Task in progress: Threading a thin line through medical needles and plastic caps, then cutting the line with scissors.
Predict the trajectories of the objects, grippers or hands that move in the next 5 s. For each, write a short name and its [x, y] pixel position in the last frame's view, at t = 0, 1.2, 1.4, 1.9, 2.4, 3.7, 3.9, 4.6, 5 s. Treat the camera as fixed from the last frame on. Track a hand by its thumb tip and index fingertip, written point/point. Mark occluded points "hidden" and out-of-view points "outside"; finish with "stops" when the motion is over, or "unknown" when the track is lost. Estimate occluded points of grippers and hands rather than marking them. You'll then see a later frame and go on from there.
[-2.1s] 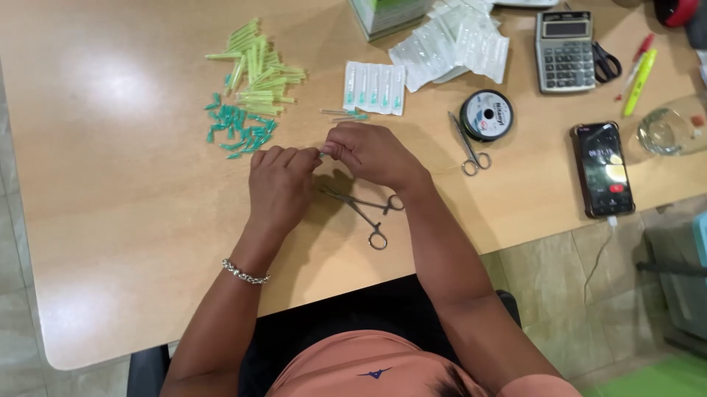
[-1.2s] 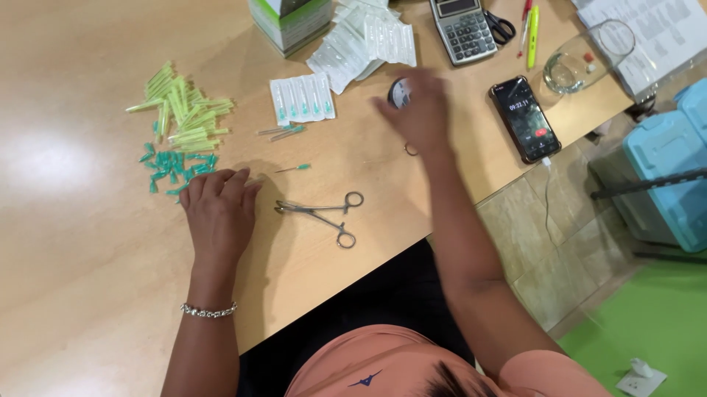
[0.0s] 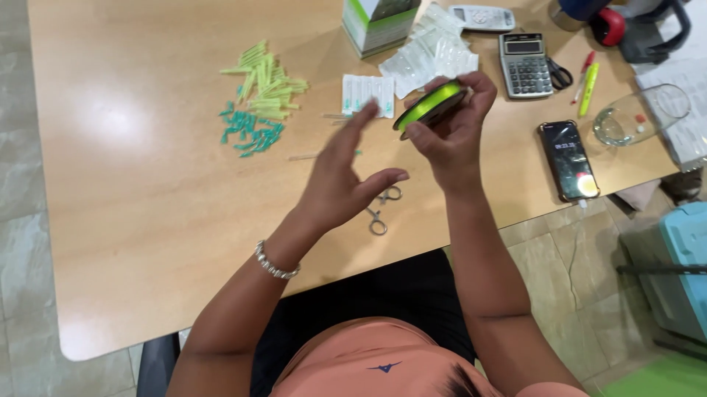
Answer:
black spool of green fishing line: [430, 106] [446, 143] [414, 164] [448, 171] [421, 184] [488, 158] [476, 170] [430, 219] [431, 209]
left hand: [406, 177]/[373, 105] [234, 155]/[212, 120] [344, 163]/[324, 110] [347, 165]/[347, 167] [407, 194]/[408, 138] [71, 127]/[74, 126] [85, 125]/[80, 124] [234, 168]/[227, 156] [318, 177]/[309, 153]
right hand: [411, 126]/[459, 87] [452, 132]/[465, 114] [416, 159]/[423, 136] [443, 164]/[448, 139] [416, 176]/[417, 154] [501, 137]/[496, 121] [488, 146]/[482, 128] [433, 204]/[431, 204] [424, 192]/[417, 189]

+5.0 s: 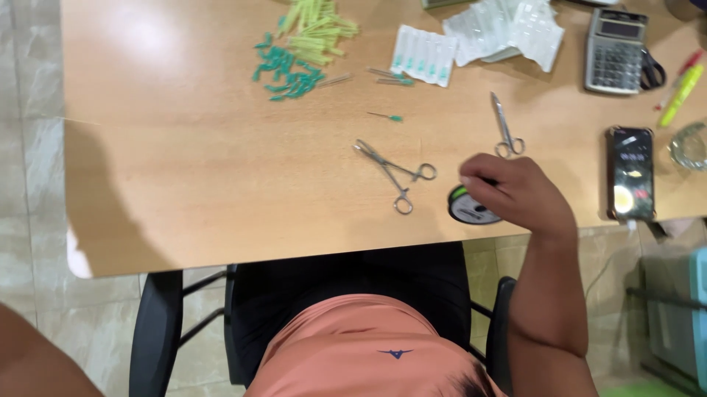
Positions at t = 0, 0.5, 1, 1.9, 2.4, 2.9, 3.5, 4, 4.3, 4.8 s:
black spool of green fishing line: [475, 204] [497, 200] [560, 130] [514, 94] stops
small steel scissors: [505, 129] [505, 129] [508, 132] [513, 135] [536, 131] [454, 138] [464, 150] [495, 137] stops
length of thin green line: hidden hidden hidden hidden hidden hidden [350, 186] [241, 166] [382, 120] [399, 97]
left hand: [351, 141]/[346, 112] [440, 185]/[444, 139] [446, 115]/[444, 115] [440, 110]/[438, 111] [439, 108]/[437, 110] [438, 106]/[439, 110] [432, 59]/[431, 65] [359, 97]/[366, 101] [368, 116]/[373, 122] [357, 106]/[359, 95]
right hand: [465, 180]/[458, 175] [449, 184]/[448, 179] [470, 103]/[479, 120] [513, 156]/[520, 143] [523, 148]/[533, 145] [454, 133]/[444, 156] [463, 159]/[454, 153] [493, 154]/[499, 152] [386, 125]/[389, 109] [447, 88]/[451, 80]

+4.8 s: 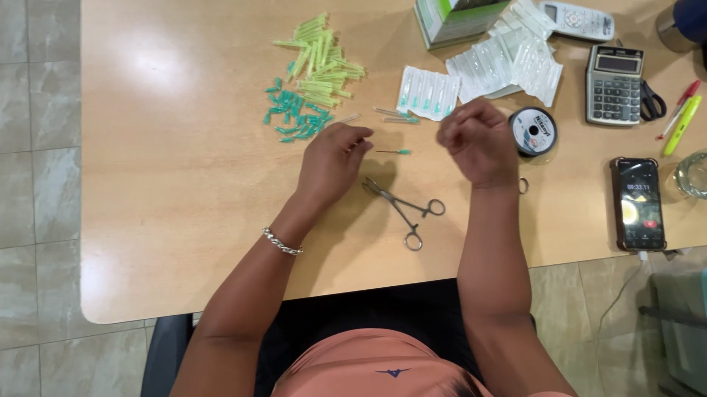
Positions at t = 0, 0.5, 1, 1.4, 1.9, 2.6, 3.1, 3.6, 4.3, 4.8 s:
needle with teal hub: [395, 152] [352, 136] [303, 118] [279, 117] [282, 116] [287, 118] [288, 118] [287, 118] [291, 119] [290, 132]
length of thin green line: [409, 135] [451, 121] [491, 108] [345, 161] [329, 138] [326, 140] [327, 139] [326, 139] [327, 140] hidden
left hand: [368, 143]/[369, 133] [392, 150]/[395, 144] [308, 122]/[305, 107] [290, 119]/[286, 108] [297, 121]/[291, 107] [300, 123]/[295, 108] [300, 123]/[296, 110] [300, 123]/[295, 110] [303, 125]/[300, 111] [289, 118]/[278, 94]
right hand: [456, 126]/[460, 119] [516, 82]/[525, 71] [539, 78]/[544, 78] [370, 105]/[374, 101] [346, 140]/[343, 140] [344, 144]/[339, 146] [346, 145]/[340, 145] [346, 144]/[341, 145] [343, 143]/[336, 144] [329, 148]/[332, 128]

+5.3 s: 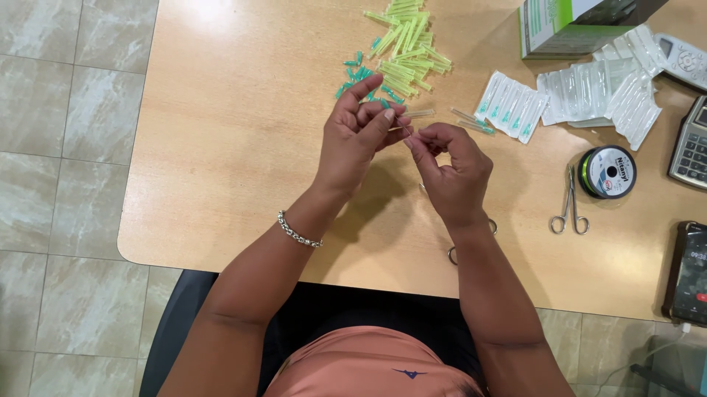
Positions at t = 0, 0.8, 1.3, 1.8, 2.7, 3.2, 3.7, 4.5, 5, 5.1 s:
needle with teal hub: [389, 115] [403, 122] [421, 151] [420, 150] [423, 158] [417, 164] [421, 157] stops
length of thin green line: hidden hidden [422, 186] [419, 185] [419, 199] [415, 192] [416, 198] [416, 199] [425, 138] [425, 138]
left hand: [391, 111]/[378, 79] [406, 126]/[381, 78] [420, 156]/[422, 141] [420, 152]/[420, 138] [424, 160]/[430, 145] stops
right hand: [412, 138]/[422, 136] [419, 135]/[430, 122] [537, 100]/[538, 107] [449, 124]/[448, 109] [467, 128]/[460, 107] [416, 145]/[421, 134] [470, 112]/[469, 96] [460, 112]/[462, 107] [426, 137]/[429, 132] [426, 136]/[427, 132]

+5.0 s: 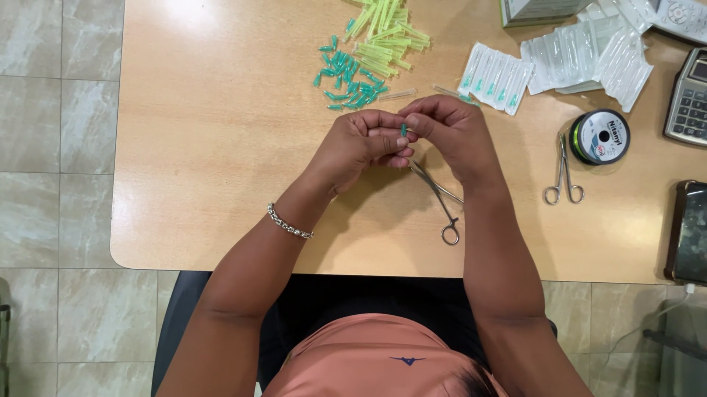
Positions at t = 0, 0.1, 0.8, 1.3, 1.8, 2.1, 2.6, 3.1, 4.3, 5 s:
curved steel forceps: [442, 198] [442, 198] [442, 198] [442, 198] [442, 198] [442, 198] [443, 201] [443, 209] [415, 176] [418, 180]
needle with teal hub: [403, 138] [403, 139] [403, 138] [404, 139] [404, 138] [400, 134] [395, 125] [409, 136] [431, 134] [432, 139]
length of thin green line: [405, 119] [405, 119] [404, 118] [405, 117] [405, 116] [405, 133] [405, 160] hidden hidden [373, 124]
left hand: [406, 142]/[409, 126] [406, 144]/[408, 126] [407, 144]/[409, 126] [406, 144]/[410, 126] [406, 145]/[410, 126] [403, 138]/[406, 119] [394, 125]/[397, 116] [404, 133]/[404, 124] [412, 134]/[411, 131] [418, 138]/[417, 140]
right hand: [407, 119]/[410, 113] [406, 117]/[408, 113] [407, 112]/[409, 116] [408, 111]/[411, 117] [409, 110]/[411, 116] [421, 105]/[415, 99] [449, 236]/[456, 205] [458, 243]/[468, 208] [389, 212]/[396, 207] [393, 217]/[400, 211]

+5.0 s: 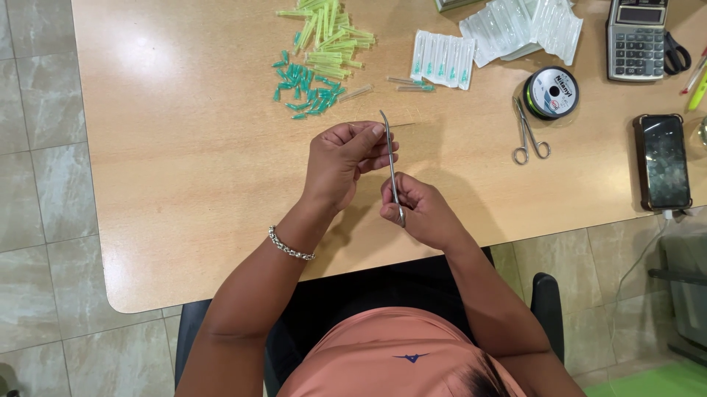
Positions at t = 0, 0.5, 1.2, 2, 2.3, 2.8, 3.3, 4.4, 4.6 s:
curved steel forceps: [392, 168] [393, 168] [404, 172] [396, 172] [402, 173] [473, 165] [538, 138] [551, 127] [551, 127]
needle with teal hub: [394, 126] [395, 127] [393, 133] [392, 129] [400, 131] [383, 129] [397, 135] [406, 93] [410, 90]
left hand: [381, 128]/[382, 130] [383, 129]/[382, 131] [384, 135]/[392, 137] [381, 130]/[384, 133] [387, 133]/[391, 135] [379, 130]/[378, 127] [386, 137]/[388, 136] [396, 93]/[404, 95] [400, 94]/[405, 100]
right hand: [376, 207]/[382, 201] [379, 207]/[383, 204] [436, 218]/[396, 222] [390, 214]/[386, 213] [413, 221]/[388, 217] [476, 202]/[493, 171] [527, 175]/[541, 158] [416, 85]/[418, 75] [415, 91]/[417, 80]

